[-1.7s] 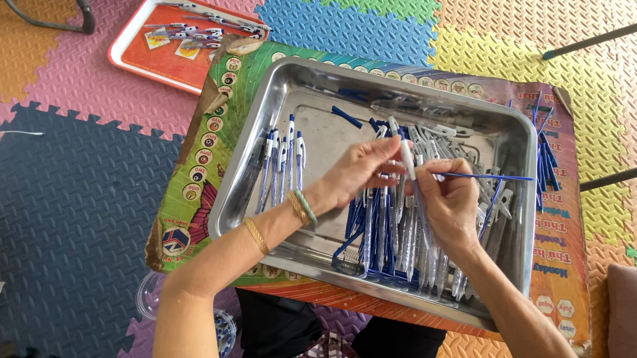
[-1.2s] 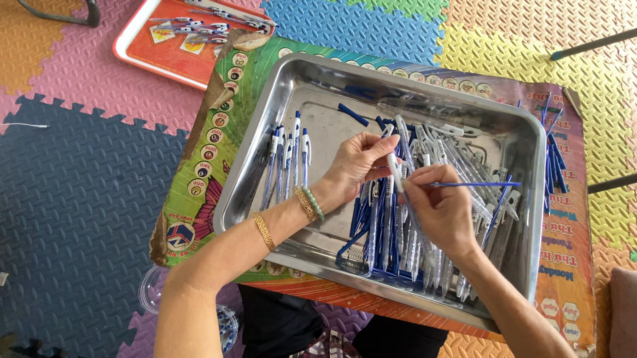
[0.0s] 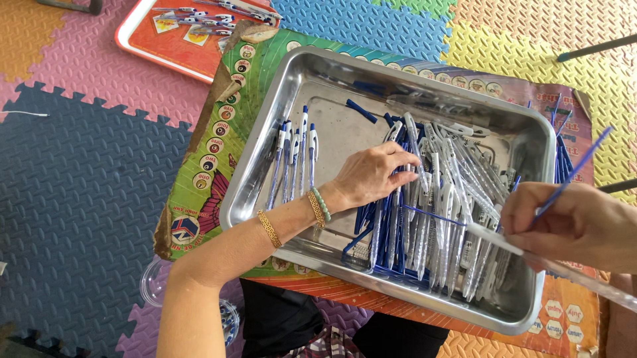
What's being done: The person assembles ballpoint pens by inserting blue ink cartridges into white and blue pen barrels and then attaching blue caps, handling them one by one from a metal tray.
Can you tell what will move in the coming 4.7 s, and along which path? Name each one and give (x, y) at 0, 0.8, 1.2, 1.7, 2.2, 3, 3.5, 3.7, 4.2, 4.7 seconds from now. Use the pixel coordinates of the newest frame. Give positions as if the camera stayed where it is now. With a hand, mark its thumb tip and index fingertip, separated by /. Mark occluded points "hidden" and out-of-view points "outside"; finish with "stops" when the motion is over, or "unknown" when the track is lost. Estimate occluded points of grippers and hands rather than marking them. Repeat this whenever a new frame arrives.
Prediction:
thin blue ink refill: (569, 177) (541, 179) (513, 158) (475, 168) (475, 164) (474, 178) (479, 178) (484, 182) (485, 188) (480, 186)
clear pen barrel with white clip: (557, 268) (538, 258) (486, 226) hidden hidden hidden hidden hidden hidden hidden
clear pen barrel with white clip: (313, 161) (313, 161) (313, 161) (312, 171) (376, 180) (397, 183) (403, 183) stops
thin blue ink refill: (434, 215) (413, 196) hidden hidden hidden hidden hidden hidden hidden hidden
left hand: (415, 180)/(417, 165) (397, 173)/(402, 174) (399, 175)/(422, 190) (315, 137)/(318, 134) (381, 171)/(399, 137) (397, 180)/(415, 136) (408, 185)/(424, 137) (408, 185)/(424, 140) (410, 185)/(425, 140) (414, 185)/(424, 142)
right hand: (513, 245)/(527, 241) (495, 230)/(500, 232) (470, 195)/(468, 188) (432, 187)/(435, 184) (421, 170)/(426, 164) (417, 175)/(428, 171) (420, 172)/(429, 171) (422, 173)/(433, 174) stops

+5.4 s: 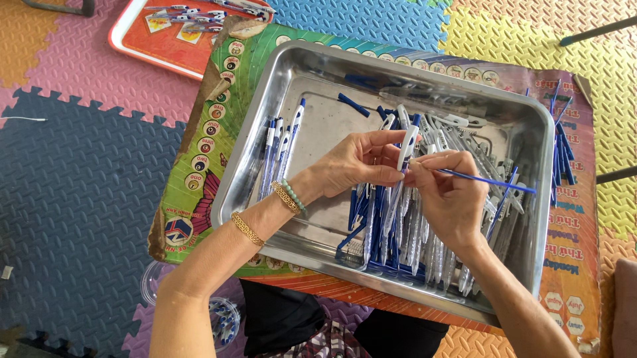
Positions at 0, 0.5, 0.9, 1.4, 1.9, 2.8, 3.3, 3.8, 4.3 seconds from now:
thin blue ink refill: (476, 179) (476, 180) (471, 173) (481, 162) (468, 162) (460, 161) (452, 162) (465, 157) (466, 185)
clear pen barrel with white clip: (398, 181) (395, 179) (398, 182) (414, 179) (402, 179) (402, 181) (404, 186) (454, 193) (474, 228)
thin blue ink refill: hidden hidden hidden hidden hidden hidden hidden (397, 152) (402, 182)
short blue pen plunger: hidden hidden hidden hidden hidden hidden (376, 136) (361, 122) hidden
left hand: (406, 182)/(418, 135) (402, 177)/(415, 133) (406, 181)/(415, 138) (425, 170)/(427, 138) (408, 146)/(409, 142) (382, 111)/(383, 122) (380, 111)/(370, 121) (353, 97)/(347, 108) (380, 130)/(381, 129)
right hand: (414, 163)/(425, 166) (411, 163)/(427, 165) (412, 165)/(424, 166) (425, 151)/(435, 151) (416, 157)/(425, 155) (409, 164)/(417, 162) (406, 168)/(415, 166) (468, 185)/(453, 191) (454, 215)/(477, 226)

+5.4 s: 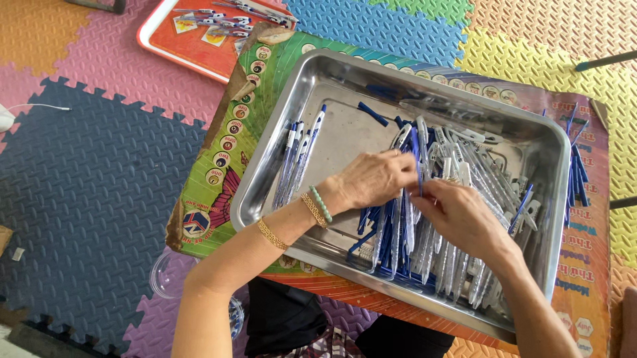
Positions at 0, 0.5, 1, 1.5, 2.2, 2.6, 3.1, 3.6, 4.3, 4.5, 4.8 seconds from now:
thin blue ink refill: (417, 164) (406, 167) (405, 175) (451, 141) (458, 134) (479, 137) (509, 122) (452, 154) (383, 192) (424, 173) (475, 154)
clear pen barrel with white clip: (309, 149) (309, 149) (309, 149) (309, 149) (309, 149) (309, 149) (314, 150) (318, 150) (350, 144) (370, 149) (384, 167)
left hand: (402, 178)/(408, 183) (395, 188)/(393, 186) (402, 196)/(394, 186) (407, 177)/(404, 178) (410, 195)/(412, 189) (407, 206)/(409, 202) (348, 126)/(346, 140) (324, 136)/(320, 136) (363, 130)/(358, 113) (383, 143)/(384, 121) (395, 164)/(405, 129)
right hand: (418, 204)/(418, 203) (411, 203)/(413, 192) (417, 205)/(418, 192) (427, 183)/(428, 174) (445, 168)/(442, 178) (457, 164)/(466, 184) (472, 158)/(470, 159) (379, 165)/(369, 165) (378, 207)/(382, 208) (400, 187)/(392, 183) (423, 162)/(424, 154)

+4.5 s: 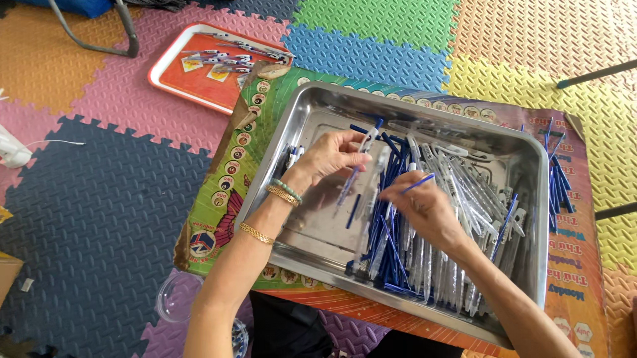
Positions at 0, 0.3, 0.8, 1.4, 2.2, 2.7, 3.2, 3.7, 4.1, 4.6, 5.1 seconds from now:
thin blue ink refill: (410, 186) (454, 166) (448, 175) (450, 177) (458, 174) (452, 183) (472, 176) (463, 188) (423, 185) (468, 231) (505, 192)
clear pen barrel with white clip: (357, 166) (372, 183) (383, 189) (386, 188) (395, 200) (401, 201) (444, 211) (444, 223) hidden hidden hidden
thin blue ink refill: hidden hidden hidden hidden hidden hidden (379, 166) (382, 185) (386, 179) (396, 205) hidden
short blue pen plunger: hidden hidden hidden hidden hidden (380, 149) (342, 130) (358, 141) (365, 143) hidden hidden
left hand: (372, 160)/(372, 141) (384, 180)/(391, 148) (393, 190)/(400, 160) (392, 187)/(396, 160) (406, 191)/(403, 160) (379, 127)/(386, 138) (333, 104)/(336, 114) (352, 113)/(354, 125) (359, 116)/(361, 125) (381, 164)/(371, 162) (418, 203)/(437, 180)
right hand: (389, 200)/(382, 197) (408, 175)/(409, 169) (403, 174)/(409, 171) (404, 175)/(411, 172) (414, 175)/(419, 172) (408, 188)/(412, 186) (429, 208)/(436, 202) (439, 207)/(443, 203) (391, 208)/(398, 207) (447, 242)/(466, 240) (461, 231)/(478, 242)

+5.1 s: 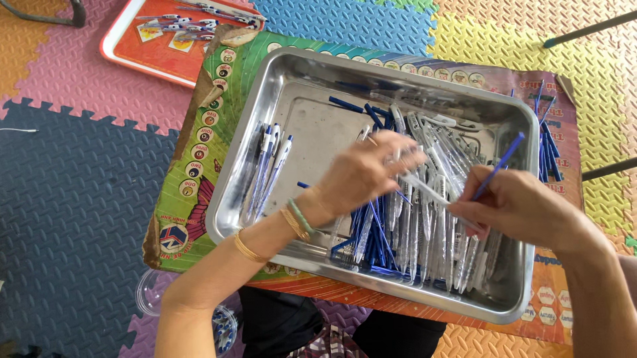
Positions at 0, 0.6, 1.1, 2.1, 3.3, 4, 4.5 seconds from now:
thin blue ink refill: (497, 167) (494, 130) (477, 136) (470, 147) (450, 160) (448, 164) (454, 153)
clear pen barrel with white clip: (274, 179) (274, 179) (308, 180) (384, 182) (387, 175) (387, 180) (396, 179)
left hand: (404, 182)/(424, 158) (393, 160)/(391, 147) (312, 135)/(298, 146) (380, 141)/(390, 113) (380, 155)/(390, 138) (385, 161)/(391, 144) (394, 159)/(391, 135)
right hand: (450, 211)/(467, 221) (474, 132)/(456, 154) (453, 145)/(443, 165) (420, 147)/(422, 141) (395, 160)/(405, 157) (397, 161)/(407, 160) (401, 155)/(408, 152)

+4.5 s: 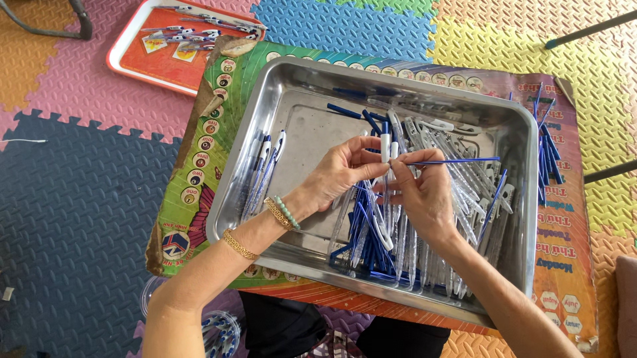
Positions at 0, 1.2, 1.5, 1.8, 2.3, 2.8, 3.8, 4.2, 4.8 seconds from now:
thin blue ink refill: (448, 161) (430, 180) (466, 172) (462, 186) (453, 178) (426, 166) (463, 166) (452, 174) (447, 175)
clear pen barrel with white clip: (386, 189) (395, 201) (428, 205) (451, 221) (451, 222) hidden hidden hidden hidden
clear pen barrel with white clip: (270, 167) (270, 167) (270, 167) (270, 167) (270, 167) (296, 172) (373, 186) (374, 186) (376, 191)
thin blue ink refill: hidden (355, 159) (368, 155) hidden hidden hidden hidden hidden hidden
short blue pen plunger: (385, 127) (327, 128) (311, 115) (330, 145) (314, 185) (300, 221) stops
left hand: (389, 167)/(386, 143) (333, 106)/(329, 122) (310, 95)/(314, 109) (346, 115)/(348, 129) (374, 162)/(359, 169) (275, 153)/(271, 158) (378, 177)/(390, 156) (377, 179)/(391, 153) (382, 183)/(390, 156)
right hand: (395, 163)/(403, 161) (389, 195)/(394, 186) (424, 194)/(427, 188) (453, 218)/(455, 221) (441, 209)/(449, 214) (400, 188)/(404, 183) (409, 171)/(418, 166) (397, 171)/(410, 168) (394, 172)/(405, 172)

